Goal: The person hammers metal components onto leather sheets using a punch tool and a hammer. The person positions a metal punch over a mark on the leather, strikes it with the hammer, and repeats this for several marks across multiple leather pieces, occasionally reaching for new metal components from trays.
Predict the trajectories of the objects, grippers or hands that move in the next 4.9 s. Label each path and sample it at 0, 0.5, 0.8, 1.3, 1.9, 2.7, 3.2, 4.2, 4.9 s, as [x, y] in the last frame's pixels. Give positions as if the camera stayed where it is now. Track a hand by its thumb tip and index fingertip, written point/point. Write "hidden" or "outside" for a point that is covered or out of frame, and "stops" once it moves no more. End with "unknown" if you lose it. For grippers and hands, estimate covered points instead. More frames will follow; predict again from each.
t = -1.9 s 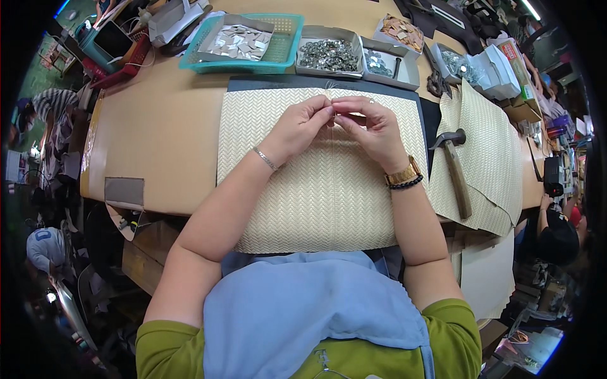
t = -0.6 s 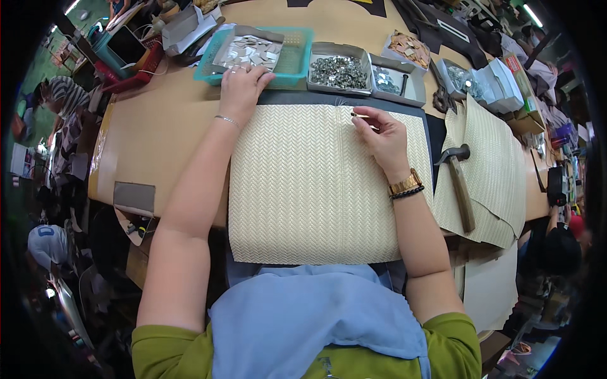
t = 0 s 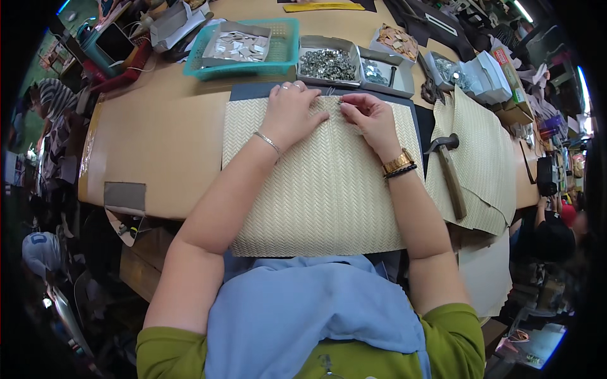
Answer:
cream woven sheet with white backing: [321, 178] [321, 178] [320, 177] [321, 178] [322, 177] [322, 177] [324, 179] [325, 195] [324, 194]
small metal snap fastener: [341, 104] [332, 108] [329, 108] [328, 108] [334, 106] hidden hidden hidden hidden
left hand: [324, 110]/[316, 95] [321, 98]/[321, 99] [323, 100]/[320, 98] [324, 100]/[321, 98] [322, 98]/[320, 98] [326, 107]/[327, 104] [325, 117]/[328, 109] [329, 167]/[325, 163] [331, 166]/[326, 164]
right hand: [343, 106]/[342, 99] [337, 115]/[336, 105] [334, 114]/[334, 105] [333, 113]/[333, 103] [339, 111]/[337, 103] [335, 111]/[338, 101] [346, 119]/[345, 112] [354, 139]/[355, 132] [379, 79]/[378, 75]

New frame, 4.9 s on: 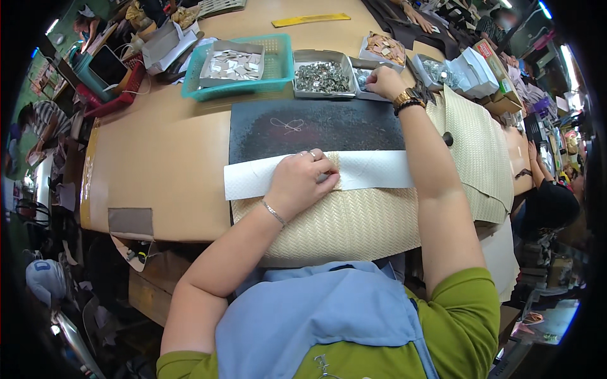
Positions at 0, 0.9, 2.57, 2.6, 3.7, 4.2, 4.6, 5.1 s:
cream woven sheet with white backing: [330, 204] [322, 207] [322, 207] [322, 208] [323, 207] [314, 208] [326, 212] [327, 211]
small white backing pad: hidden hidden hidden hidden hidden [298, 76] [338, 169] [335, 176]
left hand: [334, 176]/[329, 175] [336, 175]/[331, 174] [336, 175]/[330, 173] [336, 175]/[330, 173] [336, 175]/[329, 174] [332, 177]/[328, 168] [327, 176]/[331, 159] [327, 173]/[328, 163]
right hand: [369, 86]/[368, 82] [249, 80]/[250, 72] [262, 70]/[259, 70] [261, 70]/[259, 69] [258, 69]/[259, 65] [302, 75]/[300, 72] [345, 172]/[345, 161] [340, 171]/[343, 166]

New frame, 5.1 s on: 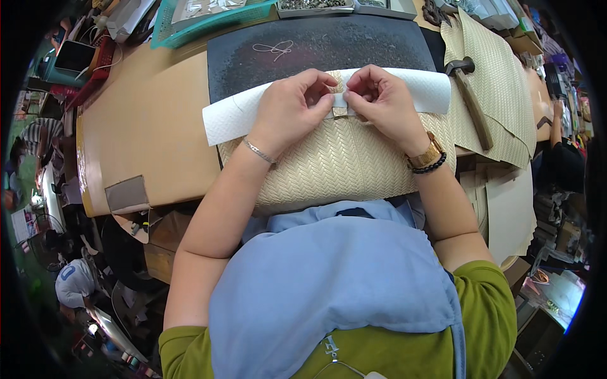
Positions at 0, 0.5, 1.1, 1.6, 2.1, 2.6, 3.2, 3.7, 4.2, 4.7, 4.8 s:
cream woven sheet with white backing: [334, 144] [333, 144] [338, 135] [336, 135] [341, 134] [340, 135] [339, 136] [340, 136] [333, 139] stops
small flat metal washer: hidden hidden hidden hidden hidden hidden outside outside [336, 98] [341, 100] [341, 99]
left hand: [330, 98]/[330, 86] [330, 96]/[330, 86] [339, 99]/[334, 100] [339, 99]/[334, 100] [340, 99]/[335, 100] [340, 99]/[335, 98] [340, 99]/[335, 99] [343, 100]/[337, 98] [329, 102]/[329, 89] [336, 103]/[335, 93] [337, 104]/[337, 98]
right hand: [345, 94]/[349, 88] [346, 96]/[350, 90] outside outside outside outside outside outside [350, 108]/[344, 99] [346, 107]/[344, 73] [355, 104]/[354, 69]

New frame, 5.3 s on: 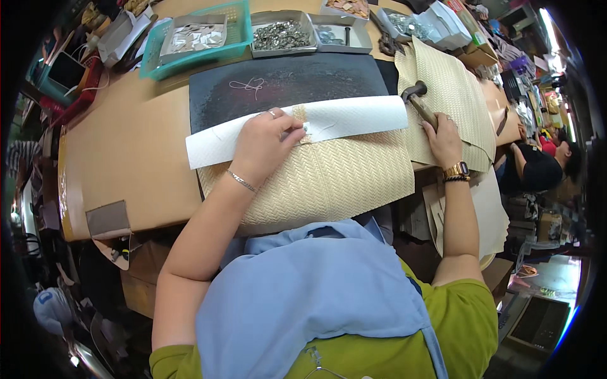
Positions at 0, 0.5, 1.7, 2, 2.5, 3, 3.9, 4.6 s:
cream woven sheet with white backing: [305, 164] [303, 168] [299, 169] [300, 169] [303, 141] [197, 165] [127, 169] [127, 169]
cream woven sheet with white backing: [457, 98] [457, 98] [457, 98] [457, 98] [457, 98] [448, 104] [303, 146] [297, 149]
wooden-handled hammer: [429, 116] [363, 147] [323, 138] [339, 145] [422, 102] [415, 110] stops
small metal snap fastener: hidden hidden hidden hidden [294, 77] [164, 101] [107, 120] [107, 120]
left hand: [304, 132]/[301, 127] [300, 135]/[297, 130] [307, 145]/[284, 85] [307, 148]/[287, 86] [200, 116]/[200, 108] [96, 161]/[97, 160] [226, 127]/[222, 113] [224, 135]/[214, 114]
right hand: [428, 122]/[437, 115] [373, 172]/[378, 133] [365, 159]/[339, 125] [362, 163]/[353, 126] [415, 117]/[423, 101] [441, 108]/[450, 98] [281, 39]/[278, 29] [287, 42]/[287, 38]

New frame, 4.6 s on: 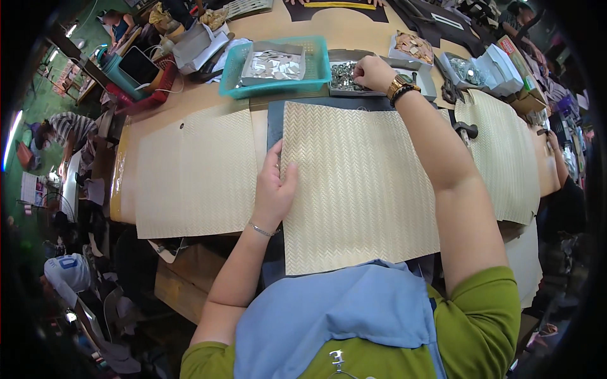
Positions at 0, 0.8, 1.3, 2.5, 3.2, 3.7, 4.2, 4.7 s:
small metal snap fastener: hidden [360, 122] [379, 109] [357, 128] [358, 116] [354, 114] [355, 114] [350, 117]
left hand: [295, 164]/[287, 142] [335, 128]/[332, 114] [193, 163]/[166, 157] [354, 125]/[355, 124] [343, 108]/[339, 109] stops
right hand: [357, 81]/[356, 77] [363, 123]/[363, 114] [378, 111]/[383, 104] [364, 130]/[359, 118] [360, 122]/[360, 114] [359, 121]/[358, 114] [360, 119]/[359, 113] [354, 126]/[354, 118]

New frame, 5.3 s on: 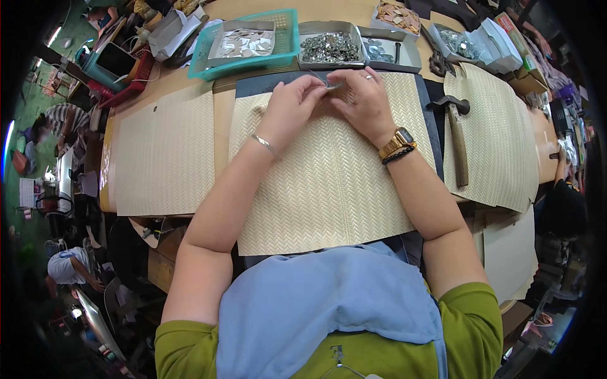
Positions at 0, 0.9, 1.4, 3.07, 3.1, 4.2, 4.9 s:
cream woven sheet with white backing: [329, 168] [332, 185] [329, 184] [330, 186] [330, 186] [326, 187] [328, 181]
left hand: [322, 92]/[320, 90] [338, 148]/[334, 143] [339, 146]/[332, 145] [328, 142]/[332, 134] [328, 142]/[332, 134] [328, 142]/[329, 123] [333, 145]/[329, 140]
right hand: [333, 94]/[334, 88] [357, 137]/[354, 131] [268, 36]/[268, 31] [343, 142]/[344, 133] [343, 142]/[345, 133] [345, 143]/[350, 139] [363, 99]/[365, 93]

